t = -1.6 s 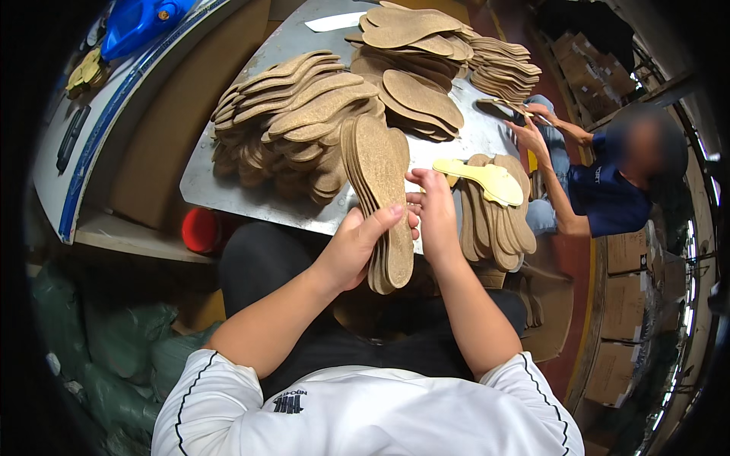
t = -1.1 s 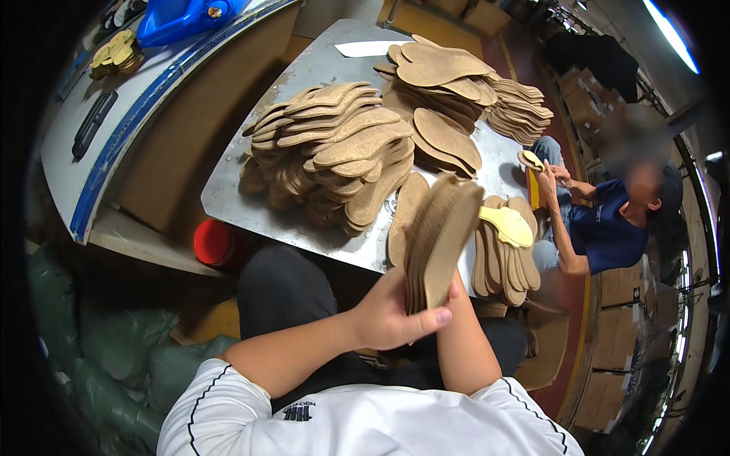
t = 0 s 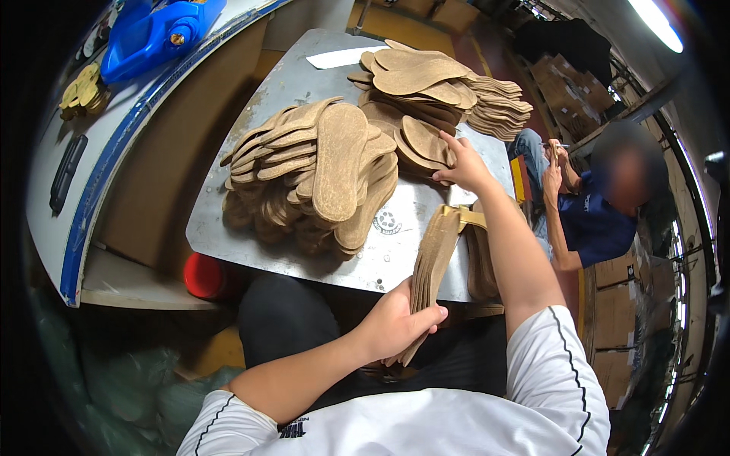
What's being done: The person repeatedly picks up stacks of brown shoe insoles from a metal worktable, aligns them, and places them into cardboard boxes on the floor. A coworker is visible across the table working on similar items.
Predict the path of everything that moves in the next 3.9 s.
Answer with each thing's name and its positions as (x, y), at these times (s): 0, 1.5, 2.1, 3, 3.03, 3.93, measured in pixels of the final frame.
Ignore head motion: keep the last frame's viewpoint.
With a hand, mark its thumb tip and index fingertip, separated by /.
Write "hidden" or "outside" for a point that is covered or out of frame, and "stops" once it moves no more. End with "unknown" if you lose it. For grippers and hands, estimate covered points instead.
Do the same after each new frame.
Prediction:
small bunch of brown insoles: (416, 71) (414, 67) (418, 76) (434, 45) (437, 42) (427, 60)
left hand: (445, 312)/(439, 300) (441, 302)/(436, 299) (440, 299)/(435, 296) (442, 302)/(438, 303) (442, 302)/(438, 303) (442, 295)/(437, 296)
right hand: (434, 178)/(441, 133) (438, 101)/(431, 55) (443, 108)/(443, 81) (462, 68)/(453, 47) (461, 67)/(452, 48) (442, 112)/(438, 80)

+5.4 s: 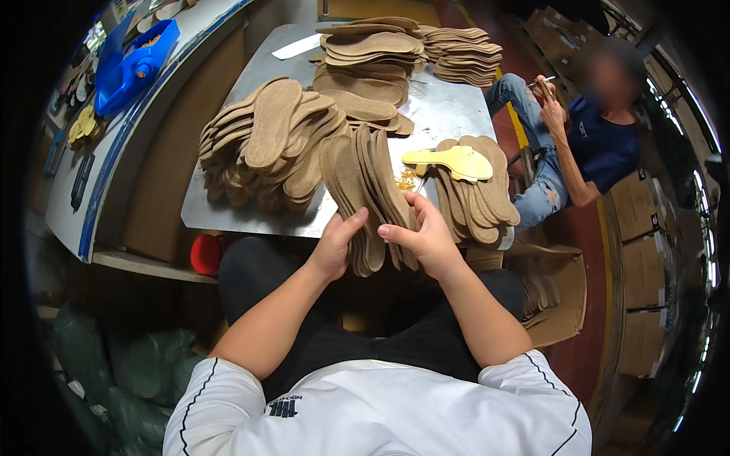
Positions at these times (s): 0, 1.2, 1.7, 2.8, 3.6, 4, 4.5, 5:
stack of brown insoles: (354, 203) (343, 193) (342, 150) (356, 187) (358, 188) (361, 190) (376, 191) (408, 214)
yellow rubber band: hidden hidden hidden hidden (417, 174) (396, 183) (364, 201) (417, 196)
left hand: (363, 208)/(376, 197) (367, 215)/(344, 178) (364, 178)/(347, 144) (343, 162)/(366, 172) (364, 173)/(367, 180) (365, 178)/(371, 181) (378, 190)/(355, 192) (391, 228)/(394, 197)
right hand: (380, 228)/(392, 195) (358, 226)/(373, 174) (357, 181)/(387, 133) (370, 161)/(376, 165) (423, 168)/(427, 166) (397, 180)/(399, 181) (356, 222)/(363, 217) (457, 167)/(451, 169)

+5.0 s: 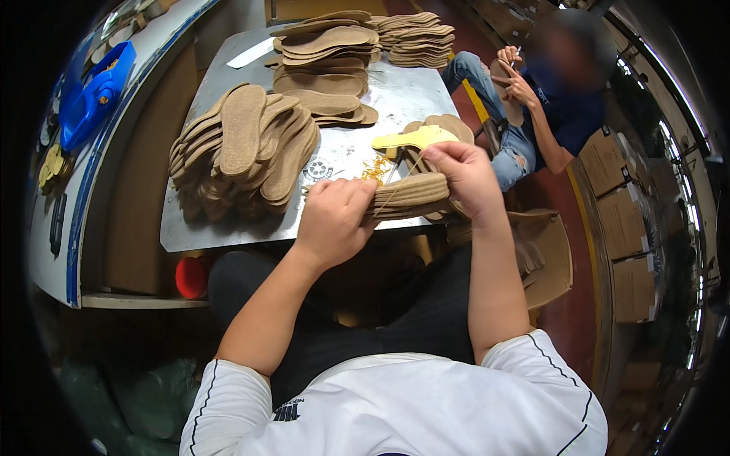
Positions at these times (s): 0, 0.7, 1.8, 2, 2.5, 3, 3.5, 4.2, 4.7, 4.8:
stack of brown insoles: (388, 198) (401, 230) (479, 383) (499, 361) hidden hidden hidden hidden hidden hidden
single brown insole: (241, 127) (241, 127) (241, 127) (241, 127) (239, 111) (226, 64) hidden hidden hidden hidden
stack of brown insoles: hidden hidden hidden hidden hidden hidden (216, 110) (219, 113) (335, 163) (364, 181)
left hand: (374, 215)/(373, 183) (356, 218)/(371, 205) (363, 228)/(359, 214) (359, 196)/(352, 184) (274, 134)/(239, 119) (216, 92)/(211, 90) (231, 132)/(216, 118) (223, 119)/(217, 99) (380, 182)/(356, 158) (402, 202)/(376, 176)
right hand: (428, 146)/(423, 149) (409, 269)/(421, 228) (484, 368)/(486, 369) (510, 336)/(516, 337) (441, 245)/(441, 222) (386, 285)/(379, 265) (381, 287)/(379, 267) (379, 288)/(381, 273) (388, 234)/(387, 198) (397, 229)/(395, 185)

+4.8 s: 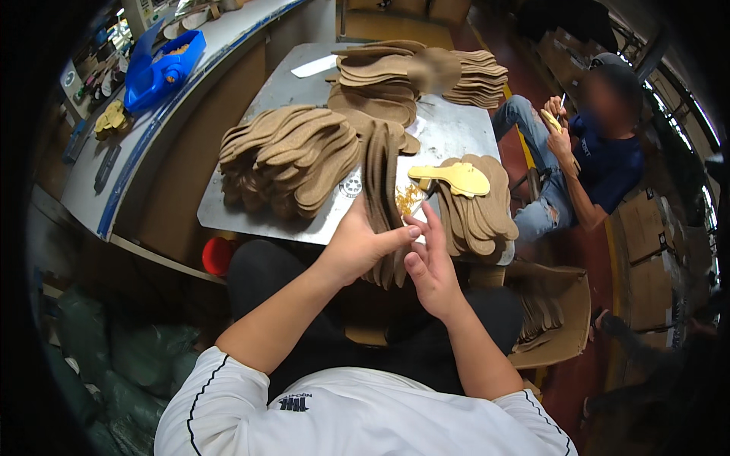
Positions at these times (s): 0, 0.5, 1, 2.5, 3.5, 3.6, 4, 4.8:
stack of brown insoles: (384, 203) (391, 212) (387, 220) (376, 184) (363, 172) (362, 171) (380, 183) (379, 193)
thin stack of brown insoles: hidden hidden hidden (383, 73) (424, 111) (426, 113) (411, 159) (415, 191)
left hand: (415, 228)/(398, 200) (414, 241)/(400, 214) (396, 223)/(395, 211) (400, 180)/(406, 185) (387, 176)/(395, 166) (388, 177)/(395, 166) (401, 206)/(407, 180) (399, 203)/(409, 187)
right hand: (407, 253)/(417, 214) (398, 262)/(405, 224) (396, 269)/(407, 228) (410, 82)/(398, 59) (441, 111)/(429, 113) (440, 118)/(430, 115) (419, 195)/(432, 172) (408, 209)/(418, 180)

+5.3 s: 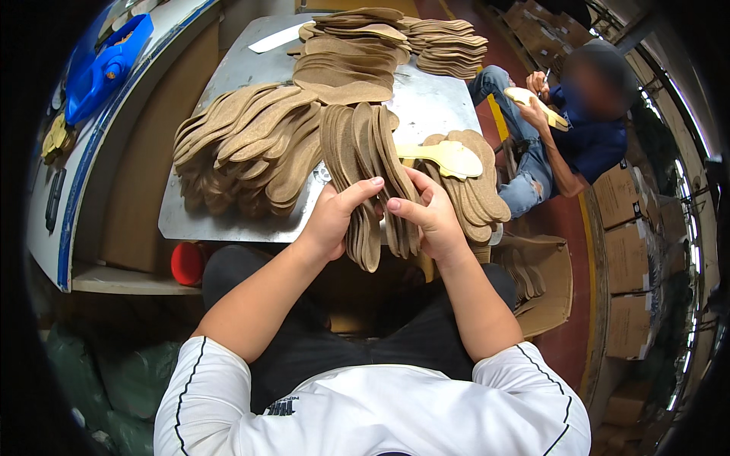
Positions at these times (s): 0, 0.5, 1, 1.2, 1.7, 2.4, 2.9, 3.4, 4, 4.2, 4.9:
stack of brown insoles: (354, 186) (359, 188) (366, 190) (371, 189) (372, 190) (392, 204) (325, 154) (329, 170) (337, 180) (337, 180) (357, 185)
left hand: (376, 182)/(385, 169) (382, 184)/(389, 172) (386, 191)/(391, 181) (389, 194)/(393, 184) (385, 189)/(392, 180) (382, 183)/(392, 190) (328, 139)/(340, 140) (332, 148)/(344, 151) (344, 159)/(352, 164) (345, 160)/(352, 165) (366, 169)/(364, 172)
right hand: (388, 203)/(388, 168) (387, 205)/(389, 171) (386, 206)/(386, 176) (381, 211)/(390, 172) (387, 205)/(393, 172) (394, 206)/(398, 171) (407, 181)/(407, 172) (387, 184)/(387, 178) (393, 187)/(395, 184) (391, 197)/(393, 191) (389, 184)/(389, 182)

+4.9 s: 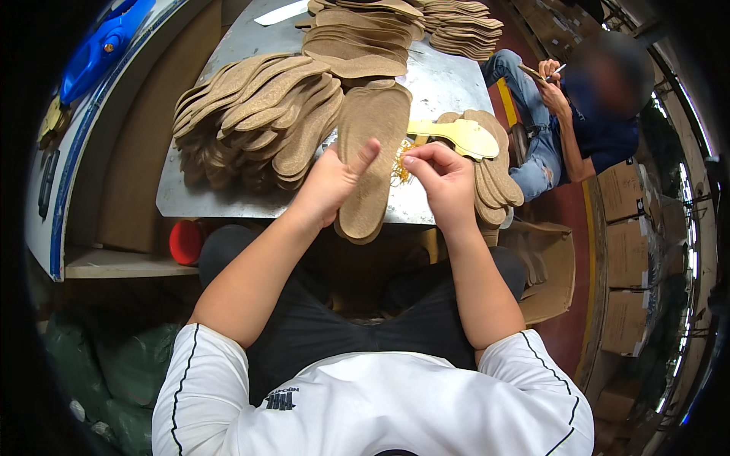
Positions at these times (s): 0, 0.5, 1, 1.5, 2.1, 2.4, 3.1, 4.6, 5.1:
stack of brown insoles: (370, 160) (385, 171) (379, 157) (391, 172) (426, 177) (430, 199) (487, 305) (469, 379) hidden
yellow rubber band: (400, 163) (405, 160) (393, 167) (405, 186) (442, 174) (430, 199) (471, 323) hidden hidden
left hand: (381, 143)/(376, 146) (390, 160)/(386, 156) (383, 151)/(372, 144) (402, 168)/(387, 158) (414, 198)/(409, 161) (401, 205)/(421, 168) (444, 307)/(459, 256) (391, 201)/(395, 170) (392, 167)/(386, 152)
right hand: (404, 160)/(404, 158) (420, 155)/(422, 157) (392, 190)/(407, 181) (382, 205)/(395, 141) (503, 127)/(493, 129) (465, 174)/(457, 174) (490, 322)/(483, 283) (467, 384)/(474, 388) (577, 228)/(583, 208)

